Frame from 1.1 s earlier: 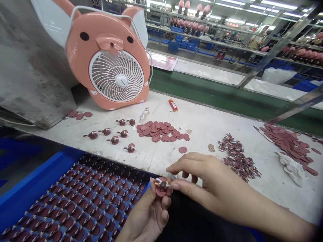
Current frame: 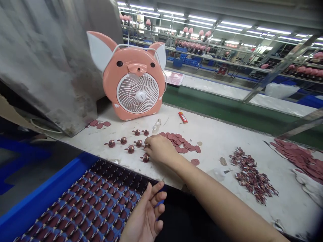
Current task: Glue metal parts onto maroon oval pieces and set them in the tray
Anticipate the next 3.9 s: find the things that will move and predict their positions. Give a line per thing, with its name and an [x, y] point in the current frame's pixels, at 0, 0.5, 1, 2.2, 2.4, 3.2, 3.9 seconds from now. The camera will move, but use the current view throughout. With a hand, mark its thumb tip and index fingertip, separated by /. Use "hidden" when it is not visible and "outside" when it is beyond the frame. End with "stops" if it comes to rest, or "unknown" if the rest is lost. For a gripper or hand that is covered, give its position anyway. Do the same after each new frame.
maroon oval piece: [195, 162] [196, 162] [187, 189] [186, 185] [186, 185] [191, 194] [195, 197]
left hand: [153, 185]/[160, 181] [165, 188]/[170, 186] [169, 192]/[173, 189] [185, 192]/[185, 194] [185, 193]/[185, 195] [197, 192]/[195, 185] [201, 187]/[200, 183]
right hand: [148, 147]/[149, 146] [188, 176]/[187, 162] [196, 201]/[185, 193] [197, 194]/[188, 186] [196, 194]/[188, 186] [206, 200]/[203, 193] [209, 179]/[213, 162]

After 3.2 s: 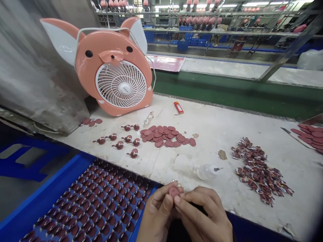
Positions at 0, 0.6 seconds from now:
right hand: [185, 202]/[177, 197] [199, 176]/[205, 158]

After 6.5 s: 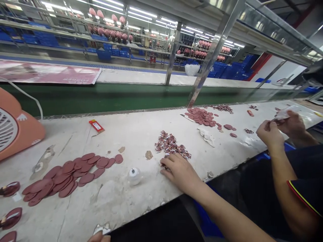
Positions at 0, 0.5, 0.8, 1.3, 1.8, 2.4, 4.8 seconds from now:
small metal part with maroon strap: hidden [158, 173] [157, 184] outside outside outside hidden
right hand: [166, 168]/[163, 167] [161, 175]/[163, 177] [161, 186]/[159, 186] outside outside outside unknown

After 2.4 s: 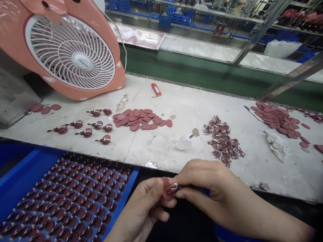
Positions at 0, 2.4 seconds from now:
maroon oval piece: [167, 188] outside
left hand: [166, 182]/[172, 192] outside

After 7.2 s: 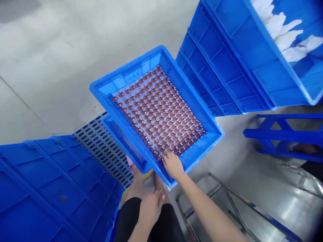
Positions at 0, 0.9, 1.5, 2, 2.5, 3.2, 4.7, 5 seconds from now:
right hand: [163, 162]/[162, 156] [161, 158]/[160, 153] [155, 150]/[154, 143] [148, 137]/[146, 130] [155, 147]/[154, 142] [165, 163]/[164, 156] [150, 151]/[149, 144] [148, 146]/[147, 140]

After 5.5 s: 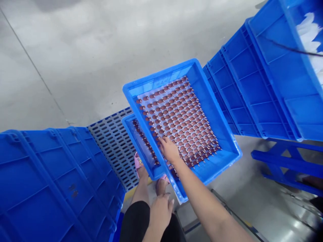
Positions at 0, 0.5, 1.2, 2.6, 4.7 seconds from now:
left hand: [176, 204]/[173, 196] [173, 202]/[170, 196] [172, 202]/[169, 195] [172, 197]/[171, 194] unknown
right hand: [160, 146]/[159, 139] [158, 142]/[157, 134] [157, 141]/[156, 134] [155, 137]/[157, 134] [142, 106]/[142, 103]

